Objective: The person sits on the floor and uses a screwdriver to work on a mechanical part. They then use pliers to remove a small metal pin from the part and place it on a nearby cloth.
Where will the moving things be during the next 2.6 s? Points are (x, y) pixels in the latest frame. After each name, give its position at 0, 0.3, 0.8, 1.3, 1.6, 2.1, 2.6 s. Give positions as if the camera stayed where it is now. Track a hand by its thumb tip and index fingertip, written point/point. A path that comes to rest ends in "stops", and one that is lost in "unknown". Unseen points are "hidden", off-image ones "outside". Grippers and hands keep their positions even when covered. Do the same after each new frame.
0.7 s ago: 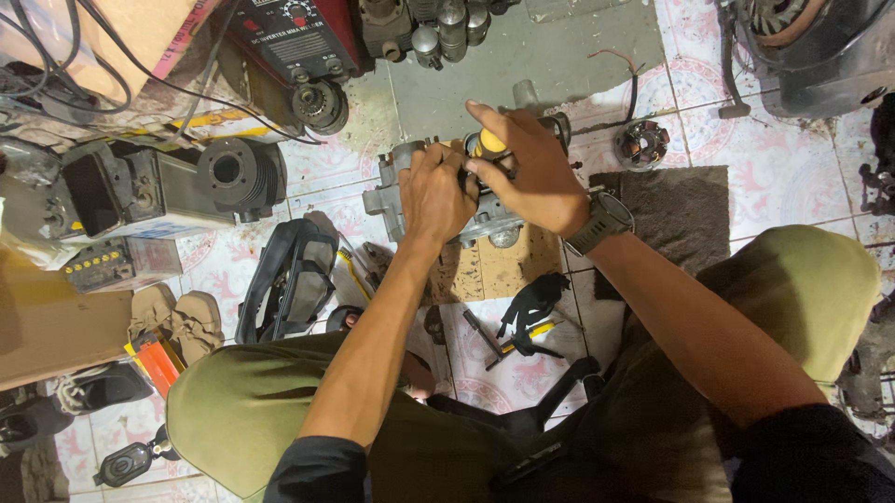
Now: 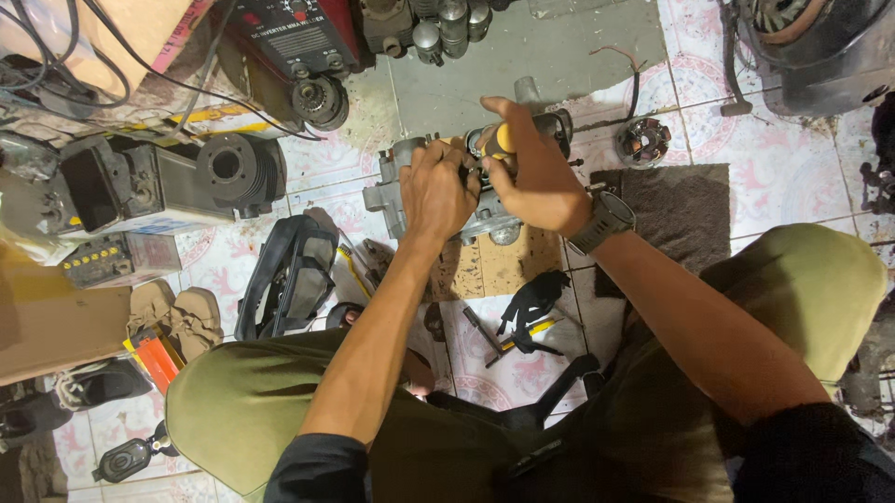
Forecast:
yellow-handled screwdriver: (499, 140) (511, 132) (518, 131) (516, 130) (518, 130) (502, 134) (496, 133)
right hand: (489, 160)/(486, 97) (498, 149)/(499, 94) (502, 144)/(507, 90) (501, 143)/(506, 90) (503, 144)/(506, 93) (488, 152)/(487, 106) (478, 152)/(485, 111)

